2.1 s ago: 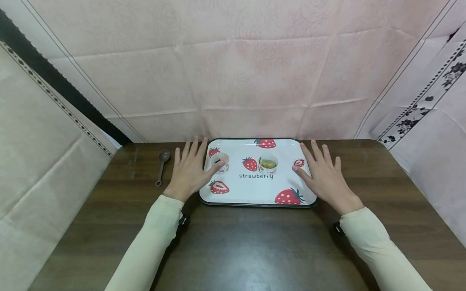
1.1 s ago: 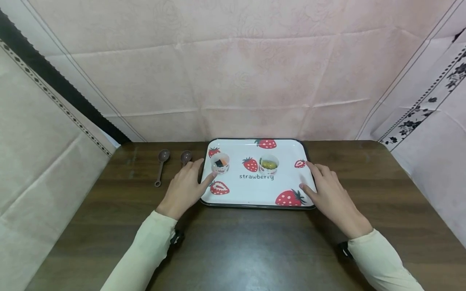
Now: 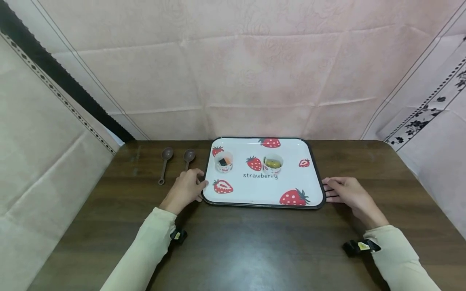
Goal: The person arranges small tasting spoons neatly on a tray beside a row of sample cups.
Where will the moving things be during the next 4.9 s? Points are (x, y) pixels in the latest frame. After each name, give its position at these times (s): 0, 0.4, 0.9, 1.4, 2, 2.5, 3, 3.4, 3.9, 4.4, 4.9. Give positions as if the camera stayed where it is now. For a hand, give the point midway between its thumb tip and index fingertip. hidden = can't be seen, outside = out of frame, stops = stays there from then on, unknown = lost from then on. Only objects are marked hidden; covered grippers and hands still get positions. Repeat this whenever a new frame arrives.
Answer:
small brown spoon: (188, 164) (188, 164) (188, 164) (188, 164) (188, 165) (189, 164) (192, 164) (192, 164) (194, 162) (196, 159) (199, 156)
left hand: (204, 179) (204, 180) (203, 182) (183, 167) (182, 178) (183, 183) (185, 185) (187, 182) (190, 177) (191, 175) (196, 174)

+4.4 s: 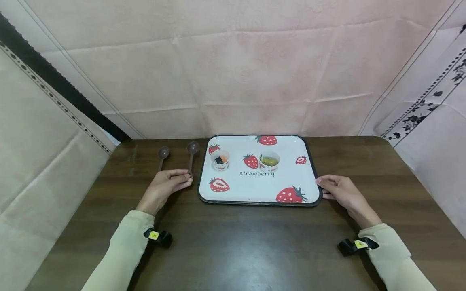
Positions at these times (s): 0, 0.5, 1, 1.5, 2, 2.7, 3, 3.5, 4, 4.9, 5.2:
small brown spoon: (191, 158) (195, 155) (196, 154) (203, 151) (210, 150) (219, 149) (221, 150) (223, 150) (229, 150) (236, 151) (238, 156)
left hand: (188, 174) (192, 173) (194, 171) (200, 172) (208, 171) (216, 172) (218, 173) (221, 174) (226, 173) (233, 173) (236, 177)

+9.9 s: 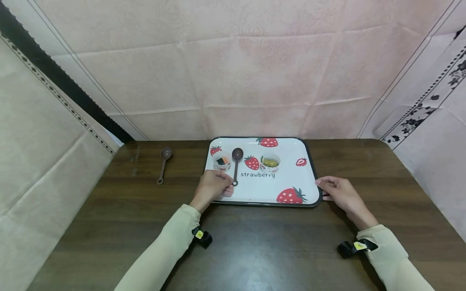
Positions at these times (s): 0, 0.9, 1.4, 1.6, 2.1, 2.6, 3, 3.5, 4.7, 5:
left hand: (230, 182) (209, 174) (193, 172) (187, 170) (167, 169) (157, 175) (158, 178) (159, 182) (165, 173) (167, 174)

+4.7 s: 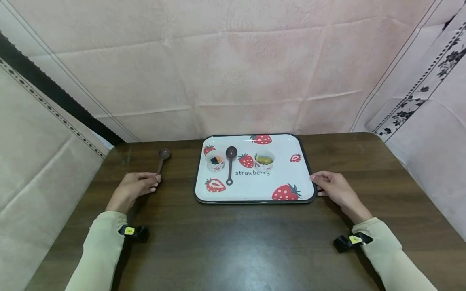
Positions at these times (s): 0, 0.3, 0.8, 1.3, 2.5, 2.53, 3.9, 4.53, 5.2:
small brown spoon: (162, 163) (165, 163) (168, 161) (177, 159) (189, 155) (189, 154) (208, 154) (215, 153) (225, 153)
left hand: (157, 175) (160, 176) (163, 176) (171, 174) (186, 170) (186, 170) (207, 172) (212, 172) (223, 171)

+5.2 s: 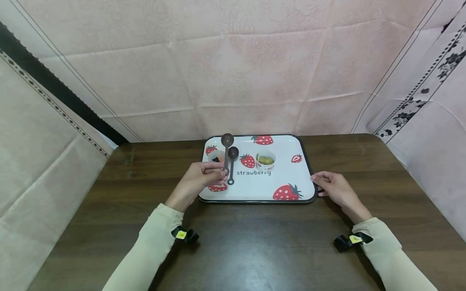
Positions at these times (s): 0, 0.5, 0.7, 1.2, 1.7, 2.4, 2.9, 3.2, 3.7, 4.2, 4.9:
small brown spoon: (226, 153) (233, 152) (236, 152) (242, 150) (250, 151) (255, 152) (260, 152) (263, 152) (267, 153) (271, 154) (278, 156)
left hand: (224, 171) (231, 170) (234, 169) (240, 168) (248, 169) (254, 170) (259, 170) (260, 171) (264, 172) (269, 172) (277, 174)

